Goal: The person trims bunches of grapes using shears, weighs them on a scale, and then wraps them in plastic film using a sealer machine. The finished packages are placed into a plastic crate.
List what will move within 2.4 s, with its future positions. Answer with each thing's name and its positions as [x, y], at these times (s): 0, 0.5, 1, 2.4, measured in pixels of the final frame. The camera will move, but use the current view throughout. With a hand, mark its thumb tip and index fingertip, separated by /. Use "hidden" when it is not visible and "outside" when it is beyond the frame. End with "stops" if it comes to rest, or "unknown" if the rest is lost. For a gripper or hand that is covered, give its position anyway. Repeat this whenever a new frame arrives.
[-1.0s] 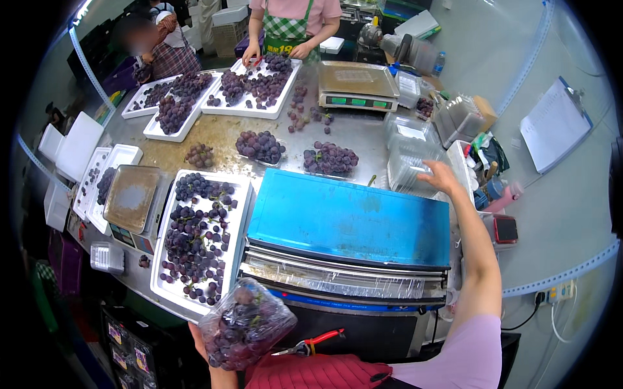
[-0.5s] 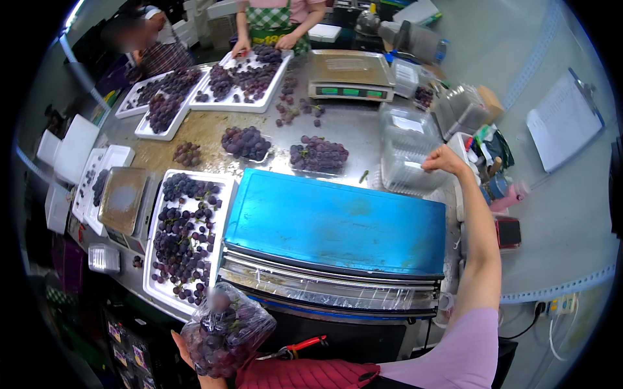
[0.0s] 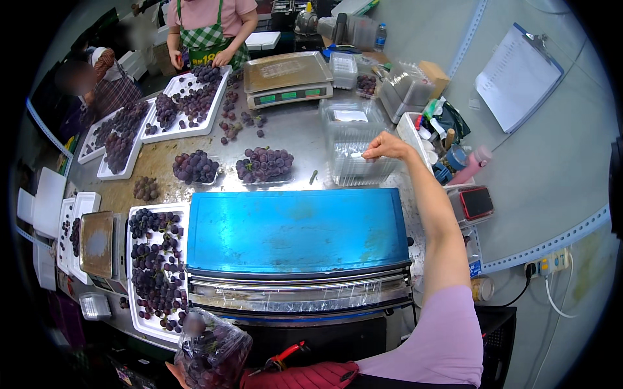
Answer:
film-wrapped tray of grapes: [211, 352] [212, 357] [168, 308] [274, 226]
clear plastic clamshell container: [357, 141] [352, 141] [252, 204] [284, 209]
left hand: [165, 363]/[179, 345] [163, 365]/[181, 343] [116, 313]/[139, 291] [227, 181]/[249, 195]
right hand: [364, 156]/[367, 158] [377, 149]/[376, 148] [271, 264]/[268, 259] [322, 186]/[318, 189]

